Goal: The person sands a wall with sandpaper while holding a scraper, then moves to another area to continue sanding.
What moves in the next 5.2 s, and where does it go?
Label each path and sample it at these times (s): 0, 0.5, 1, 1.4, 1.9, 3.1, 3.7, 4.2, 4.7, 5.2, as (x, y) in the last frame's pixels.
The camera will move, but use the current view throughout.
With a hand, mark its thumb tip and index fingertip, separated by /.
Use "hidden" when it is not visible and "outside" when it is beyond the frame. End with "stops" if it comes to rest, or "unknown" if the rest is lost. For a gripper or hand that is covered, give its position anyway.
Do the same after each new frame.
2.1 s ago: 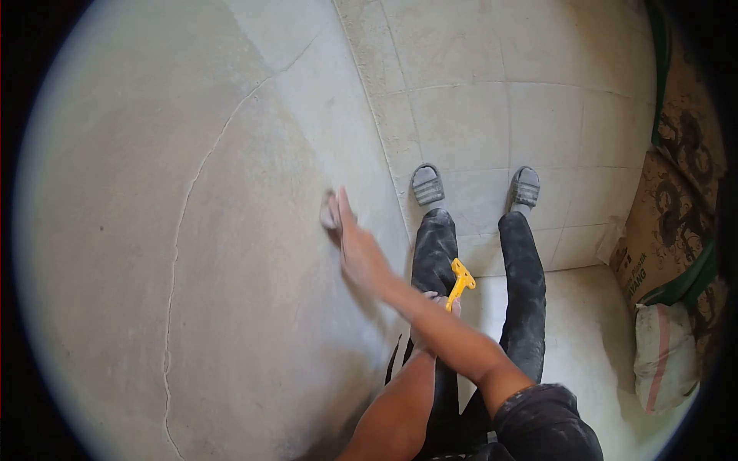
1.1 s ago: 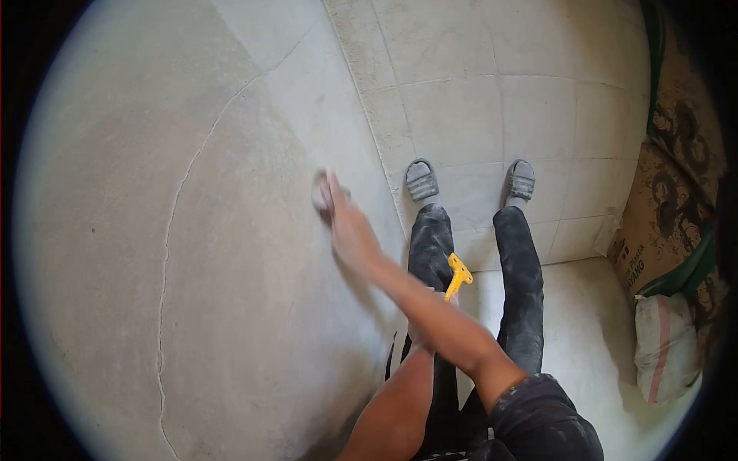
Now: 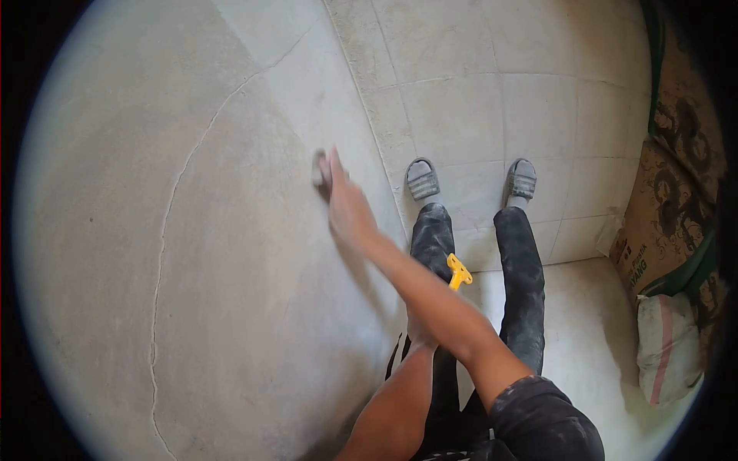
folded sandpaper sheet: (323, 172) (307, 222) (277, 184) (303, 209) (266, 126) (329, 233) (328, 171) (298, 191) (185, 276) (237, 378)
right hand: (338, 206)/(335, 161) (327, 212)/(323, 164) (309, 212)/(294, 164) (315, 218)/(308, 177) (291, 169)/(282, 123) (323, 266)/(309, 245) (317, 207)/(314, 185) (295, 241)/(291, 209) (230, 313)/(196, 292) (242, 349)/(203, 337)

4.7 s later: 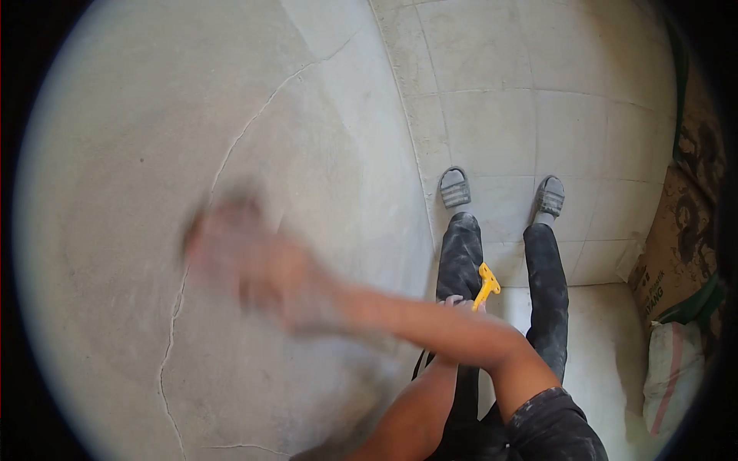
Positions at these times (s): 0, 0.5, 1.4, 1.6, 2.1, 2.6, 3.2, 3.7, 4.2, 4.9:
folded sandpaper sheet: (223, 230) (259, 349) (247, 305) (363, 135) (362, 97) (347, 65) (218, 183) (272, 334) (283, 357) (352, 130)
right hand: (265, 278)/(232, 249) (269, 318)/(231, 298) (268, 316)/(227, 291) (340, 166)/(342, 137) (347, 117)/(349, 98) (338, 89)/(337, 80) (251, 215)/(224, 172) (291, 336)/(255, 308) (294, 323)/(261, 303) (322, 180)/(322, 141)

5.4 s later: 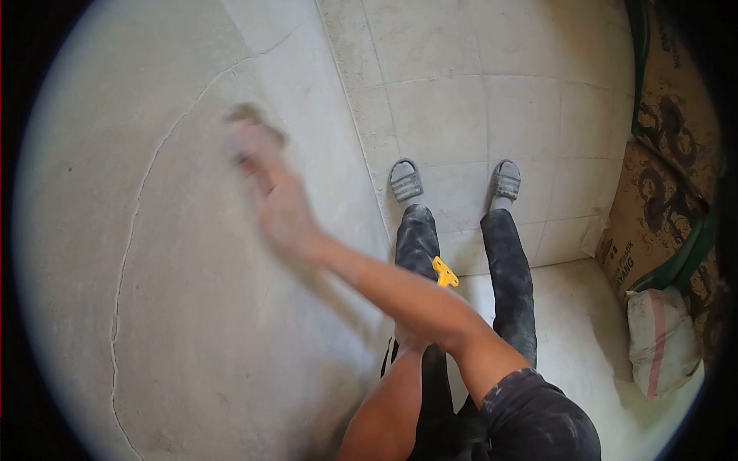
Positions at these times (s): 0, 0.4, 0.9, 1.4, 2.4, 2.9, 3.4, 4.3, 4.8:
folded sandpaper sheet: (253, 134) (288, 144) (269, 168) (287, 165) (175, 226) hidden outside (294, 377) (350, 317)
yellow scraper: (444, 277) (444, 272) (444, 272) (447, 274) (435, 287) (516, 397) (435, 395) (452, 332) (458, 321)
left hand: (437, 300)/(430, 304) (435, 302)/(426, 302) (440, 299)/(432, 304) (444, 299)/(436, 303) (439, 312)/(428, 316) (517, 415)/(508, 411) (436, 412)/(444, 403) (451, 353)/(441, 345) (460, 338)/(451, 335)
right hand: (246, 196)/(233, 153) (273, 188)/(265, 159) (248, 258)/(247, 191) (261, 243)/(270, 190) (193, 340)/(173, 254) unknown

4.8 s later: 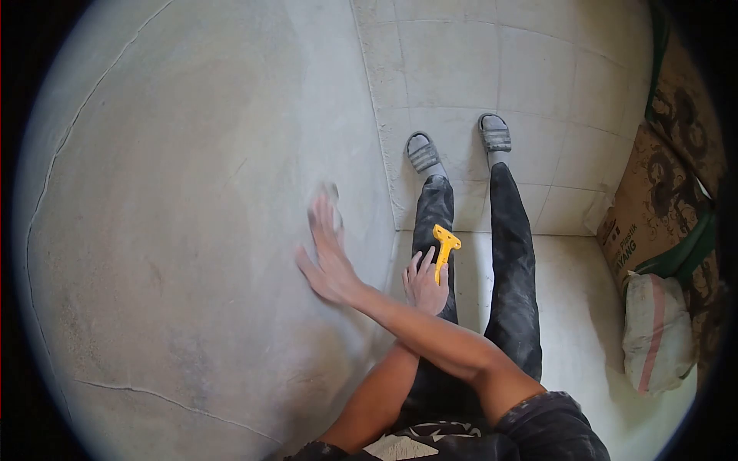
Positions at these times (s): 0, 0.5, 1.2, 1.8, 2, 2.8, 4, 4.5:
folded sandpaper sheet: (327, 207) (252, 264) (276, 256) (292, 242) (297, 225) (363, 193) (339, 182) (328, 224)
yellow scraper: (444, 250) (457, 245) (461, 243) (453, 240) (454, 240) (460, 238) (458, 243) (453, 246)
left hand: (445, 267)/(436, 267) (456, 261)/(448, 258) (459, 259)/(451, 254) (452, 257)/(444, 255) (452, 256)/(445, 255) (458, 256)/(450, 252) (457, 257)/(450, 248) (451, 261)/(445, 254)
right hand: (285, 278)/(304, 220) (256, 321)/(237, 251) (277, 294)/(262, 239) (297, 291)/(272, 247) (314, 257)/(289, 218) (372, 176)/(361, 194) (327, 207)/(331, 181) (330, 234)/(328, 205)

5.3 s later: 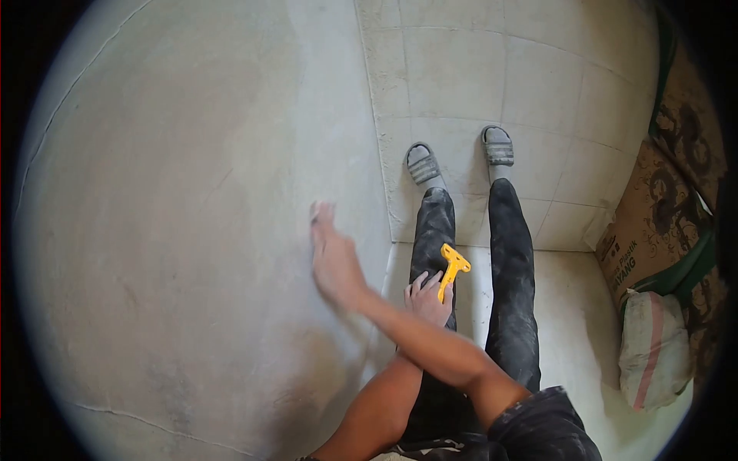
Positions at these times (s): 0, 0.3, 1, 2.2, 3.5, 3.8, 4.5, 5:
folded sandpaper sheet: (321, 216) (320, 230) (309, 245) (332, 202) (312, 254) (305, 264) (352, 221) (367, 232)
right hand: (315, 243)/(323, 211) (320, 251)/(324, 225) (313, 250)/(310, 241) (318, 222)/(317, 207) (293, 259)/(296, 222) (277, 276)/(296, 237) (325, 248)/(326, 219) (371, 228)/(364, 222)

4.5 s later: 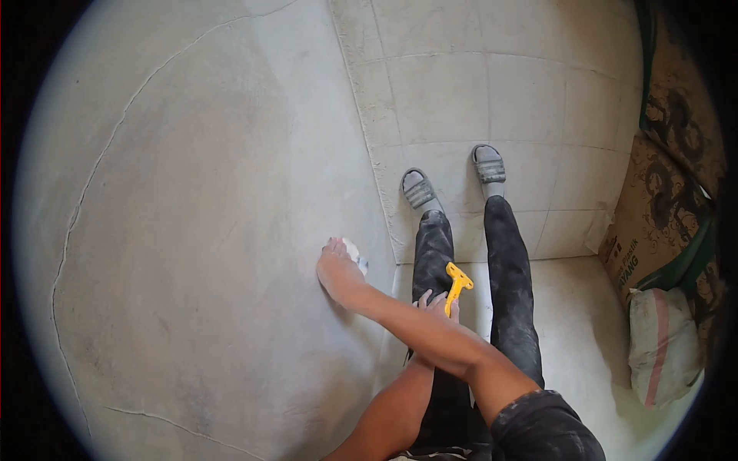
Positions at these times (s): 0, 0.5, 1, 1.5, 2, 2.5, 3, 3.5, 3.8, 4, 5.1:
folded sandpaper sheet: (349, 254) (363, 262) (365, 261) (337, 260) (329, 281) (331, 279) (329, 288) (324, 290) (323, 287) (322, 286) (335, 252)
right hand: (327, 279)/(326, 253) (367, 259)/(361, 253) (361, 257)/(359, 242) (328, 273)/(324, 247) (317, 295)/(312, 267) (305, 278)/(312, 250) (302, 290)/(309, 273) (307, 276)/(310, 271) (296, 286)/(303, 260) (301, 288)/(308, 266) (309, 259)/(315, 239)

